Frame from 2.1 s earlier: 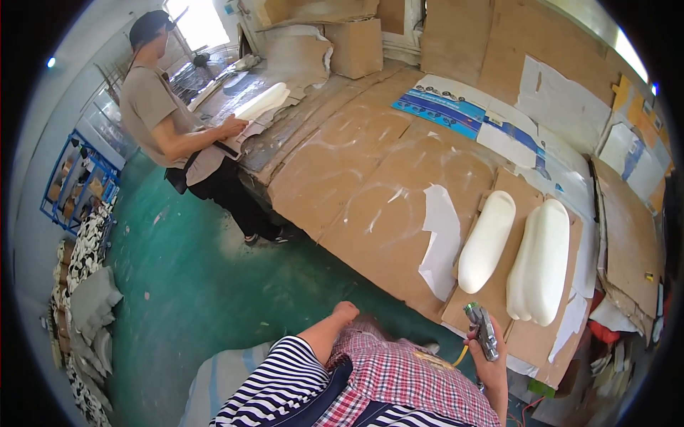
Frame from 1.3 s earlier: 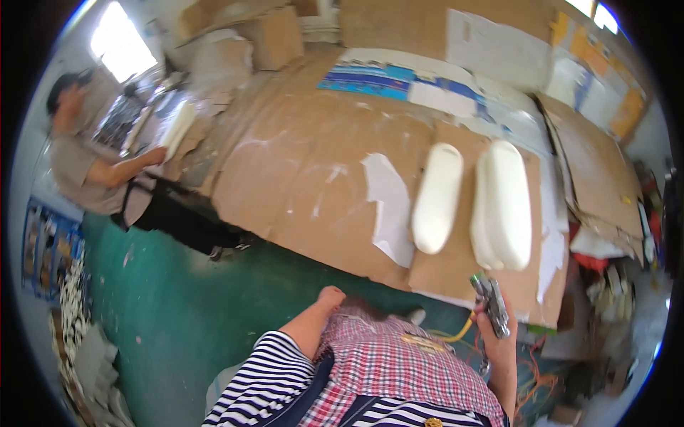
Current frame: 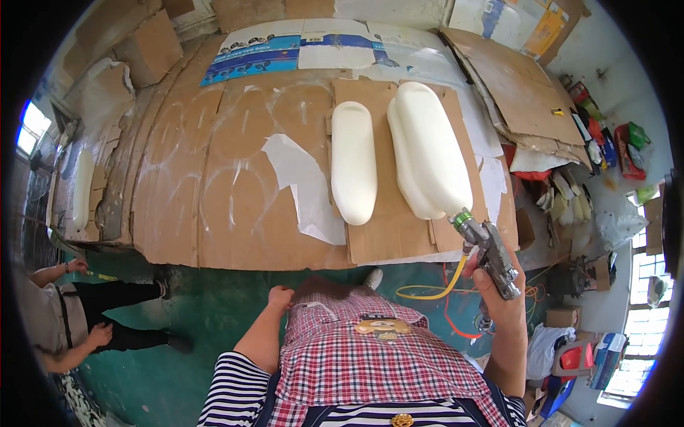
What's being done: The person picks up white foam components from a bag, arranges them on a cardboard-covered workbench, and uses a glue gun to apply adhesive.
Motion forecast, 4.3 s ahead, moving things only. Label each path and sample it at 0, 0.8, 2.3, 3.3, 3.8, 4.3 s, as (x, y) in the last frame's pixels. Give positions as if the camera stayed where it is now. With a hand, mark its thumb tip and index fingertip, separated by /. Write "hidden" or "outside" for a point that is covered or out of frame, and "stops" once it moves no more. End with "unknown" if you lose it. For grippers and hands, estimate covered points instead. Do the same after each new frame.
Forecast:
metal glue spray gun: (491, 252) (499, 249) (512, 257) (522, 239) (511, 274) (523, 274)
right hand: (474, 274)/(484, 234) (485, 270)/(493, 231) (502, 280)/(506, 238) (508, 262)/(511, 223) (505, 297)/(506, 251) (513, 305)/(512, 262)

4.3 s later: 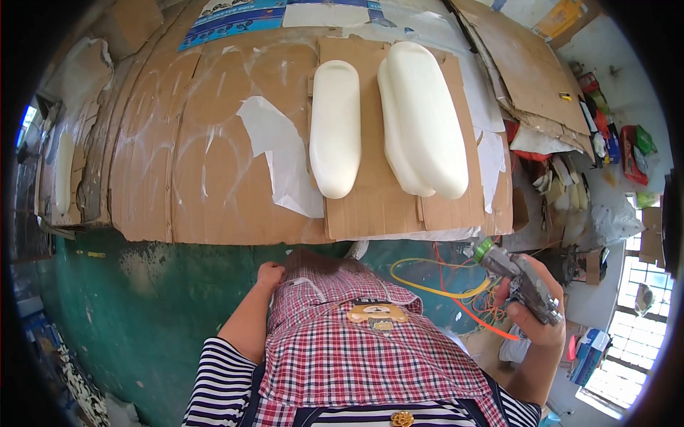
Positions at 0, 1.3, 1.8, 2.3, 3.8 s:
metal glue spray gun: (522, 281) (513, 270) (519, 254) (500, 235) (442, 160)
oblong white foam piece: (336, 128) (336, 128) (336, 128) (334, 118) (56, 214)
left hand: (283, 269)/(281, 268) (308, 216)/(313, 211) (311, 188)/(319, 185) (302, 161)/(302, 159) (160, 306)/(147, 310)
right hand: (505, 315)/(511, 264) (505, 293)/(514, 246) (509, 273)/(519, 226) (490, 259)/(496, 216) (436, 173)/(453, 151)

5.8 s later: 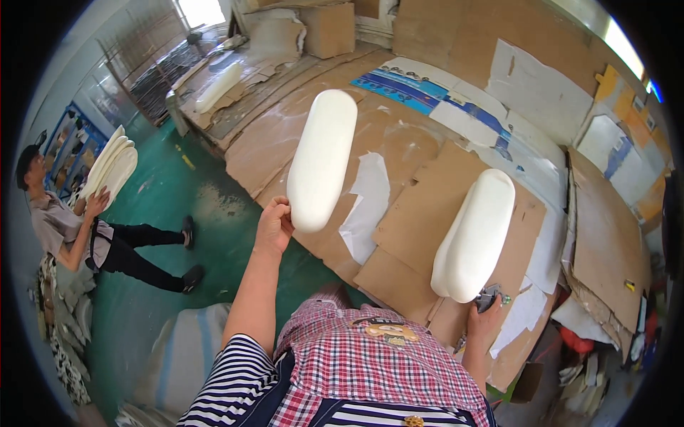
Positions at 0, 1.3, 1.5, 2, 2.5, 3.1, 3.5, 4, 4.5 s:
oblong white foam piece: (322, 160) (374, 182) (375, 180) (347, 173) (330, 162) (330, 162) (330, 162) (330, 162) hidden
left hand: (289, 208)/(286, 200) (289, 227)/(287, 216) (294, 227)/(291, 217) (296, 219)/(296, 211) (288, 306)/(288, 306) (251, 310)/(253, 309) (202, 290)/(204, 289) (180, 319)/(180, 318) (140, 295)/(142, 295)
right hand: (476, 307)/(501, 295) (396, 175)/(390, 149) (410, 184)/(405, 160) (414, 261)/(410, 247) (372, 288)/(370, 280) (340, 296)/(347, 293) (284, 254)/(291, 254) (211, 223)/(211, 224) (183, 209)/(185, 210)

